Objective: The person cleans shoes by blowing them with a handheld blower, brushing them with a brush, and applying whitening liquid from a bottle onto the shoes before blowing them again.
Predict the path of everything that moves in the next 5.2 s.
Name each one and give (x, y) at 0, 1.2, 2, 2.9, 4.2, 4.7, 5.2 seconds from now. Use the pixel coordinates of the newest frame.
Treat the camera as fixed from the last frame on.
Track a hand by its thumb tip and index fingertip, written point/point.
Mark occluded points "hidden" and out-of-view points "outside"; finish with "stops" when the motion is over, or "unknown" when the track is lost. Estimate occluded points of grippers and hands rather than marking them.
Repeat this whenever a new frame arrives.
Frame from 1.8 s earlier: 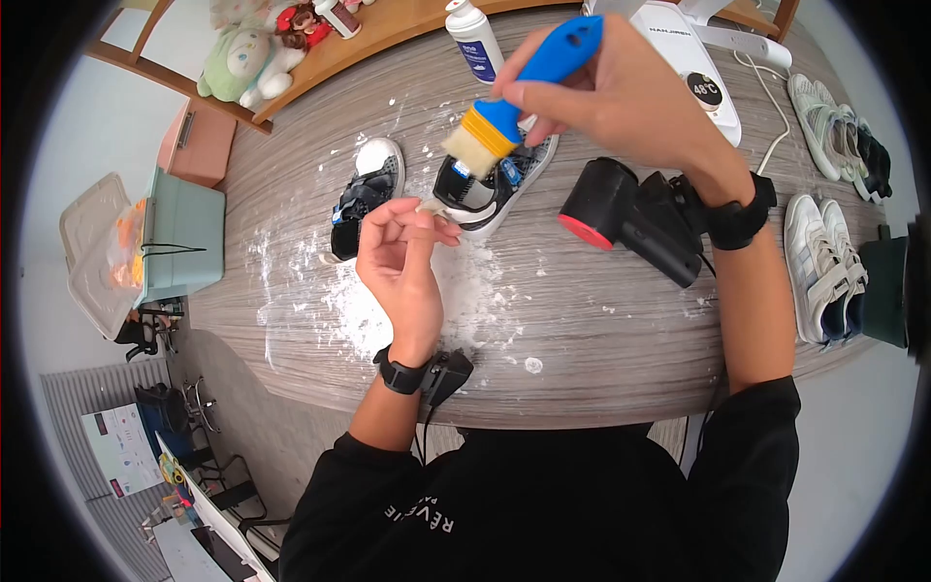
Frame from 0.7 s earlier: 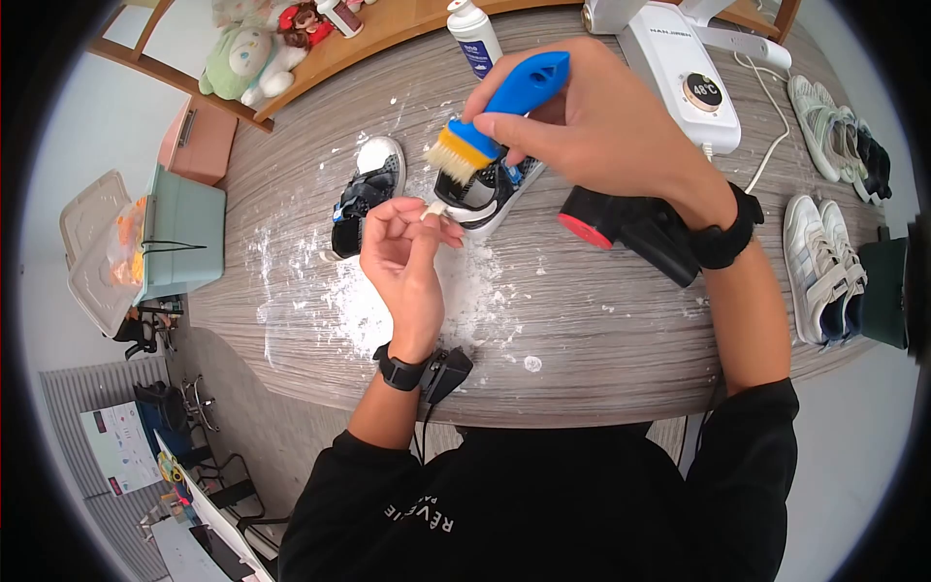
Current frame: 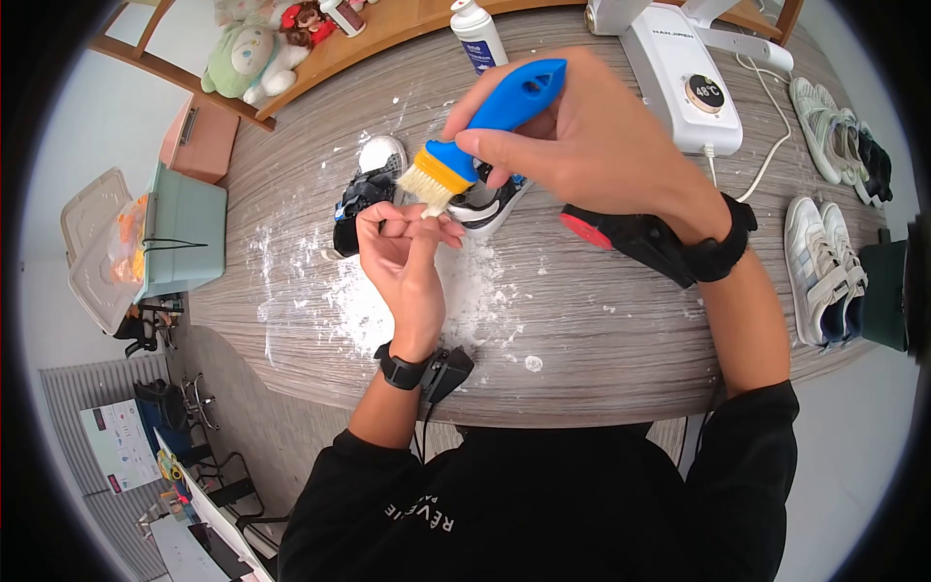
blue-handled brush: (468, 143) (491, 121) (555, 65) (575, 68) (567, 70) (579, 63) (583, 99)
black and white child's sneaker: (492, 198) (491, 183) hidden (499, 165) (484, 148) (468, 165) (470, 159)
right hand: (470, 145)/(469, 134) (479, 134)/(484, 127) (558, 61)/(554, 71) (591, 58)/(610, 84) (579, 68)/(578, 70) (572, 83)/(588, 69) (603, 99)/(595, 84)

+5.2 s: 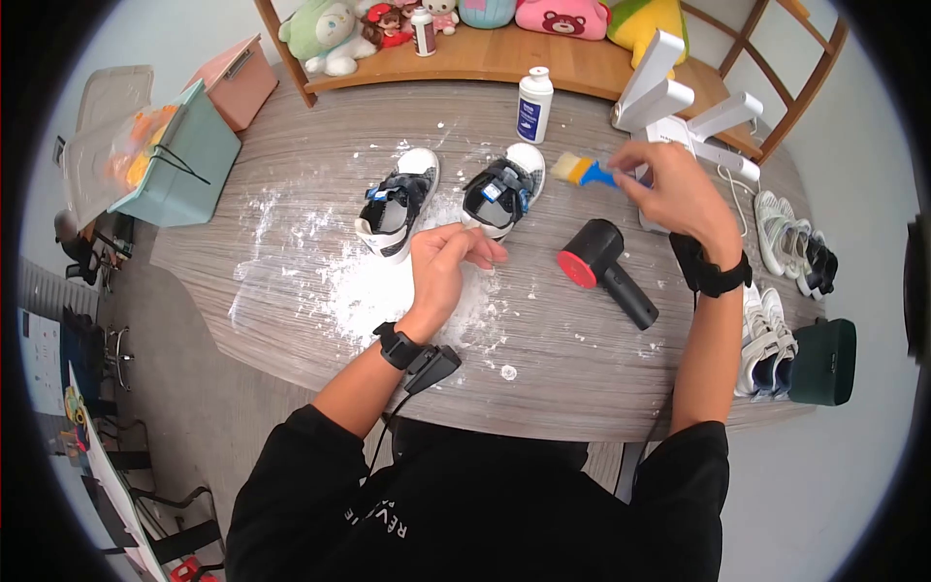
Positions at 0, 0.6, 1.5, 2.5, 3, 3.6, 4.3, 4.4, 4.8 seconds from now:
blue-handled brush: (596, 173) (591, 211) stops
white bottle with blue label: (534, 106) (534, 106) (534, 106) (789, 193) (649, 190) (565, 116) stops
dark red bottle with white cap: (423, 32) (423, 32) (423, 32) (423, 32) (423, 32) (422, 32) (448, 66) (445, 84) (429, 127)
left hand: (472, 231)/(490, 254) (499, 232)/(511, 254) (502, 240)/(516, 260) (506, 244)/(519, 263) (490, 213)/(469, 264) (426, 33)/(398, 24) (430, 72)/(439, 30) (427, 103)/(435, 54) (406, 145)/(431, 90)
right hand: (622, 174)/(619, 163) (602, 267)/(605, 227) (579, 143)/(539, 103) (744, 176)/(760, 145) (662, 222)/(649, 157) (578, 147)/(565, 129) (569, 142)/(559, 129) stops

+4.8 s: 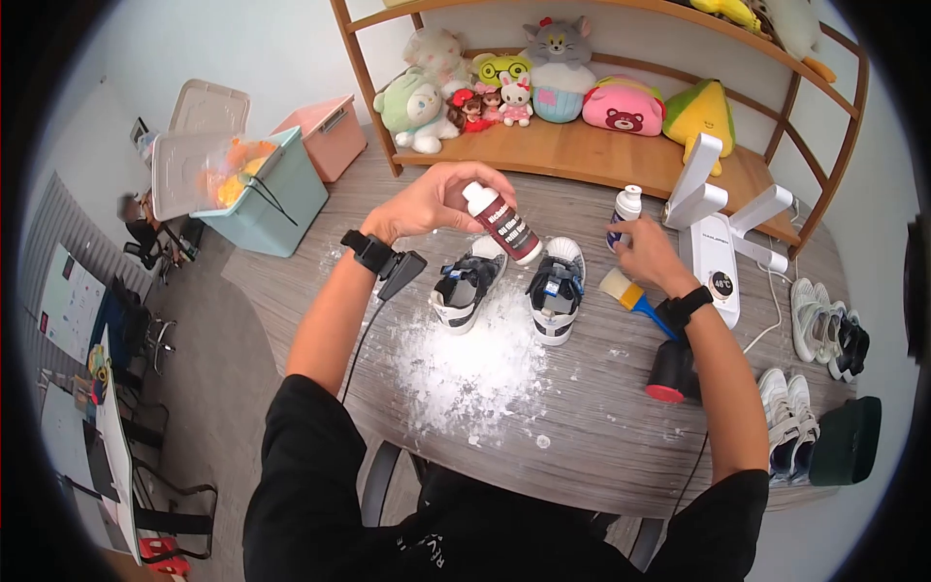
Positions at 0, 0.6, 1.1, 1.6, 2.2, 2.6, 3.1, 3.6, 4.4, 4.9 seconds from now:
black and white child's sneaker: (556, 288) (556, 288) (556, 288) (556, 288) (556, 288) (556, 288) (555, 297) (559, 302) (561, 330) (578, 331)
white bottle with blue label: (623, 218) (623, 219) (623, 219) (623, 219) (623, 219) (633, 201) (704, 285) (672, 305) (677, 318) (665, 322)
dark red bottle with white cap: (503, 224) (481, 126) (495, 130) stops
left hand: (484, 238)/(507, 194) (486, 127)/(467, 96) (499, 130)/(481, 97) (493, 136)/(475, 103) (521, 345)/(539, 294) (540, 352)/(540, 316) (541, 350)/(540, 324) (534, 349)/(538, 312) (522, 321)/(530, 324) (543, 334)/(526, 344)
right hand: (620, 247)/(612, 230) (720, 334)/(717, 304) (730, 352)/(727, 324) (725, 353)/(722, 326) (618, 260)/(614, 227) (636, 214)/(625, 180) (701, 292)/(681, 256) (659, 301)/(658, 308) (650, 326)/(657, 311) (661, 317)/(645, 319)

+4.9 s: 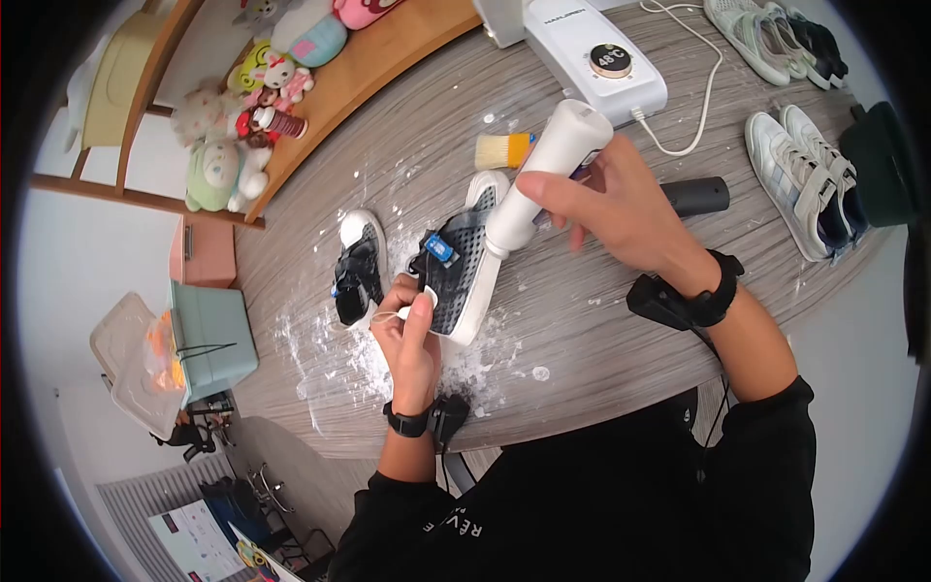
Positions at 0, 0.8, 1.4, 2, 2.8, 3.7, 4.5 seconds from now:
black and white child's sneaker: (463, 259) (450, 255) (443, 254) (439, 250) (448, 264) stops
white bottle with blue label: (547, 175) (574, 152) (526, 207) (526, 245) (554, 201) (525, 249) (539, 177)
left hand: (426, 297)/(427, 313) (423, 292)/(425, 312) (409, 289)/(415, 310) (407, 292)/(415, 295) (397, 292)/(407, 273) (407, 293)/(415, 290) (402, 298)/(413, 298)
right hand: (517, 187)/(522, 188) (559, 191)/(555, 93) (508, 235)/(490, 181) (503, 277)/(490, 223) (516, 232)/(507, 167) (500, 274)/(489, 225) (510, 208)/(520, 179)

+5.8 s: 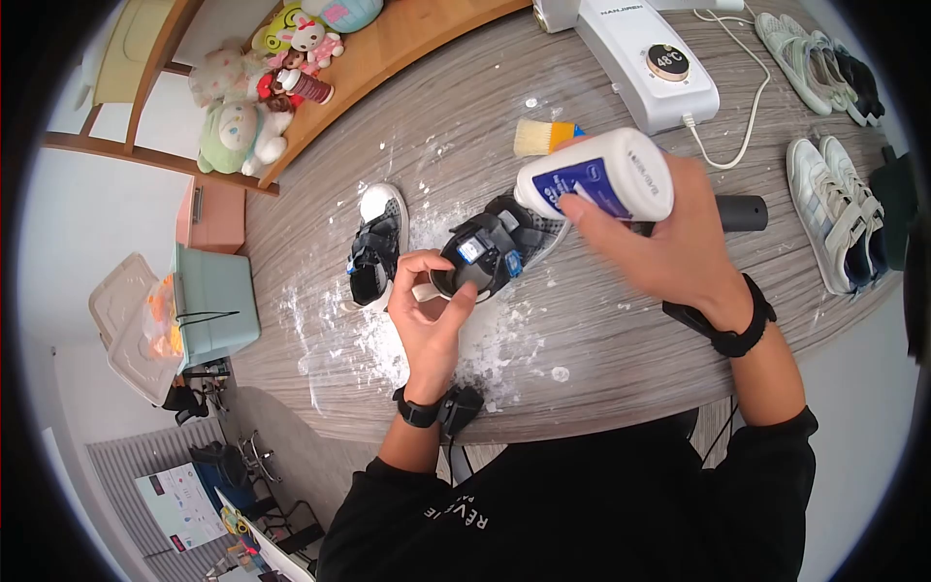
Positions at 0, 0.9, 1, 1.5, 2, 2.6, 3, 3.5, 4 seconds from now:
black and white child's sneaker: (498, 244) (505, 242) (507, 242) (514, 237) (518, 236) (521, 235) (521, 237) (518, 238) hidden
white bottle with blue label: (594, 180) (581, 197) (583, 187) (638, 130) (596, 169) (615, 167) (619, 165) (599, 194) (622, 170)
left hand: (467, 287)/(442, 270) (445, 269)/(430, 244) (445, 268)/(431, 244) (446, 270)/(434, 244) (457, 273)/(446, 247) stops
right hand: (566, 210)/(576, 172) (579, 215)/(556, 142) (588, 209)/(568, 136) (630, 158)/(625, 66) (608, 192)/(562, 123) (626, 189)/(603, 112) (619, 189)/(601, 118) (597, 208)/(576, 138) (617, 195)/(594, 122)

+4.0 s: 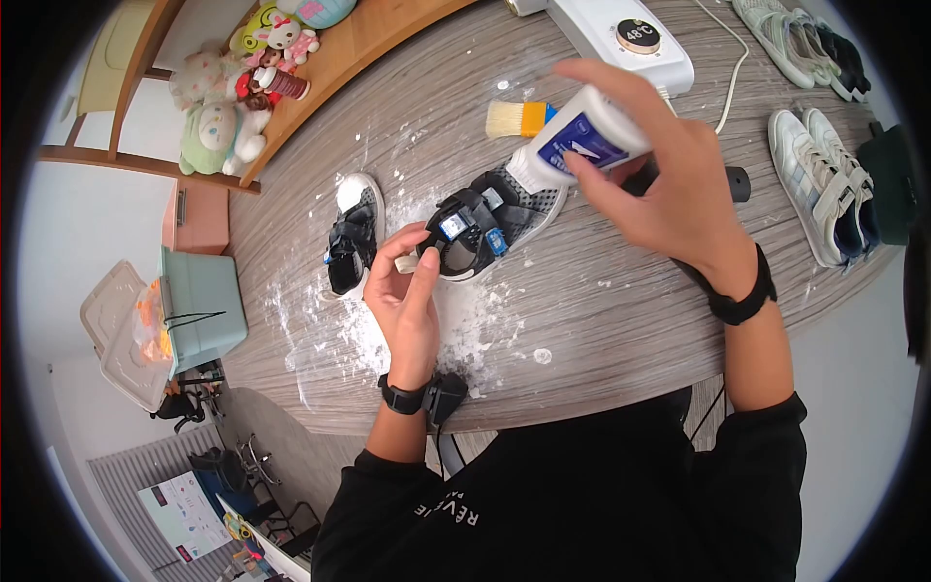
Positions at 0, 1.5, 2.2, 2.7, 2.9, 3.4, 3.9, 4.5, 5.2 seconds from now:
white bottle with blue label: (588, 138) (579, 175) (576, 177) (572, 146) (553, 148) (558, 151) (574, 148) (592, 148) (587, 165)
right hand: (586, 165)/(555, 90) (570, 188)/(558, 121) (556, 193)/(562, 146) (568, 165)/(578, 104) (557, 170)/(562, 111) (575, 172)/(566, 105) (586, 173)/(580, 109) (586, 154)/(596, 106) (578, 171)/(583, 125)

